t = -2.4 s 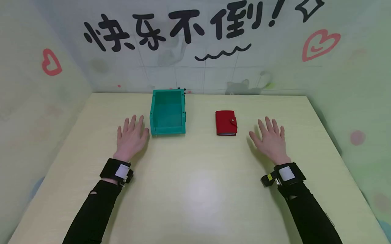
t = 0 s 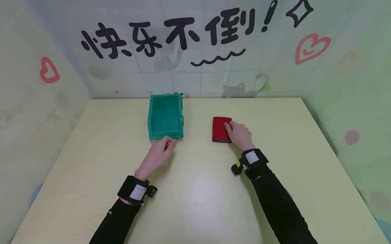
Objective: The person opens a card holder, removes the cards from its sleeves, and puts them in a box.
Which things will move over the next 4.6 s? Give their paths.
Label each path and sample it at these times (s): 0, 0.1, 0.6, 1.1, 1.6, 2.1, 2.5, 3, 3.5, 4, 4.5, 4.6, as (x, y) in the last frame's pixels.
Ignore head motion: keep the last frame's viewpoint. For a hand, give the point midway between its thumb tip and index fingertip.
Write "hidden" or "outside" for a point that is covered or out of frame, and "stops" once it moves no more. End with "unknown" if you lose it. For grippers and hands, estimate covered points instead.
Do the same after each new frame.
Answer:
red card holder: (222, 129) (221, 131) (213, 147) (204, 161) (205, 163) (205, 162) (211, 161) (211, 160) (212, 160) (209, 161) (203, 163) (203, 162)
left hand: (174, 143) (177, 143) (190, 143) (199, 148) (200, 153) (201, 152) (205, 149) (205, 147) (204, 148) (199, 149) (191, 149) (193, 152)
right hand: (225, 129) (224, 131) (217, 146) (209, 159) (210, 160) (216, 159) (219, 152) (215, 152) (215, 152) stops

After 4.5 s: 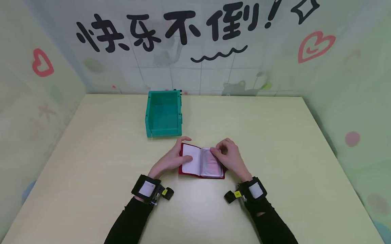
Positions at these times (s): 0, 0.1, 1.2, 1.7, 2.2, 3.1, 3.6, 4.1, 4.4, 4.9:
teal plastic box: (164, 114) (164, 114) (164, 114) (164, 114) (164, 114) (164, 114) (164, 114) (164, 114) (164, 114) (177, 105)
red VIP card: (211, 163) (211, 163) (211, 163) (211, 163) (210, 162) (194, 158) (190, 160) stops
left hand: (190, 148) (191, 151) (193, 153) (193, 157) (193, 156) (193, 154) (183, 160) (180, 157) (153, 123) (163, 116)
right hand: (211, 149) (211, 149) (209, 152) (210, 151) (212, 150) (197, 159) (197, 159) (194, 159) stops

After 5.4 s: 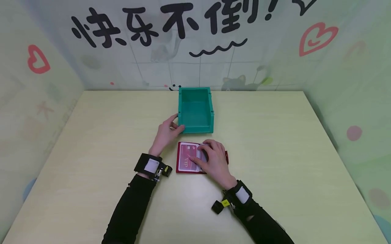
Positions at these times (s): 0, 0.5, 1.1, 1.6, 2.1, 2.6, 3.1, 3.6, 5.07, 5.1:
red VIP card: (189, 157) (189, 157) (193, 161) (194, 160) (195, 160) (195, 160) (196, 160) (195, 160) (207, 160) (207, 160)
left hand: (179, 119) (180, 152) (182, 160) stops
right hand: (192, 154) (193, 155) (195, 158) (196, 157) (198, 155) (201, 154) (201, 156) (198, 156) (209, 156) (210, 155)

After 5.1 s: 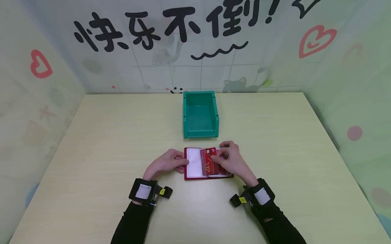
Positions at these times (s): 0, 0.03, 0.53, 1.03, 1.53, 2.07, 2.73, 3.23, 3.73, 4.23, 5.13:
red VIP card: (210, 161) (210, 161) (216, 143) (208, 117) (201, 120) (200, 122) stops
right hand: (212, 157) (212, 157) (217, 139) (209, 112) (199, 112) (196, 120) (194, 120) (200, 126) (213, 152) stops

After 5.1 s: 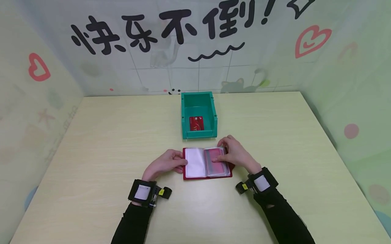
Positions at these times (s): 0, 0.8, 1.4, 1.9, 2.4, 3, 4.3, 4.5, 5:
red VIP card: (214, 161) (215, 162) (206, 160) (195, 162) (195, 163) (195, 163) (196, 163) (197, 164) (201, 163)
right hand: (212, 152) (215, 148) (206, 146) (198, 157) (198, 159) (198, 158) (201, 156) (201, 157) (205, 157)

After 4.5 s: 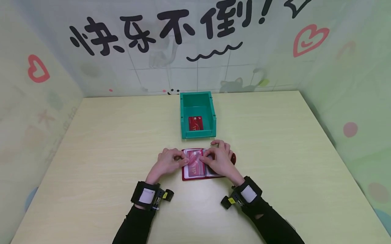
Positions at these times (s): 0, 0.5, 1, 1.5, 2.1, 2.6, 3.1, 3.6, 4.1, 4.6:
red VIP card: (196, 163) (200, 163) (208, 146) (196, 119) (197, 123) stops
left hand: (184, 160) (184, 160) (177, 164) (176, 164) (176, 164) (176, 164) (182, 156) (210, 155) stops
right hand: (200, 157) (204, 156) (211, 141) (198, 117) (194, 118) (194, 120) (200, 127) (216, 147) (214, 152) (213, 152)

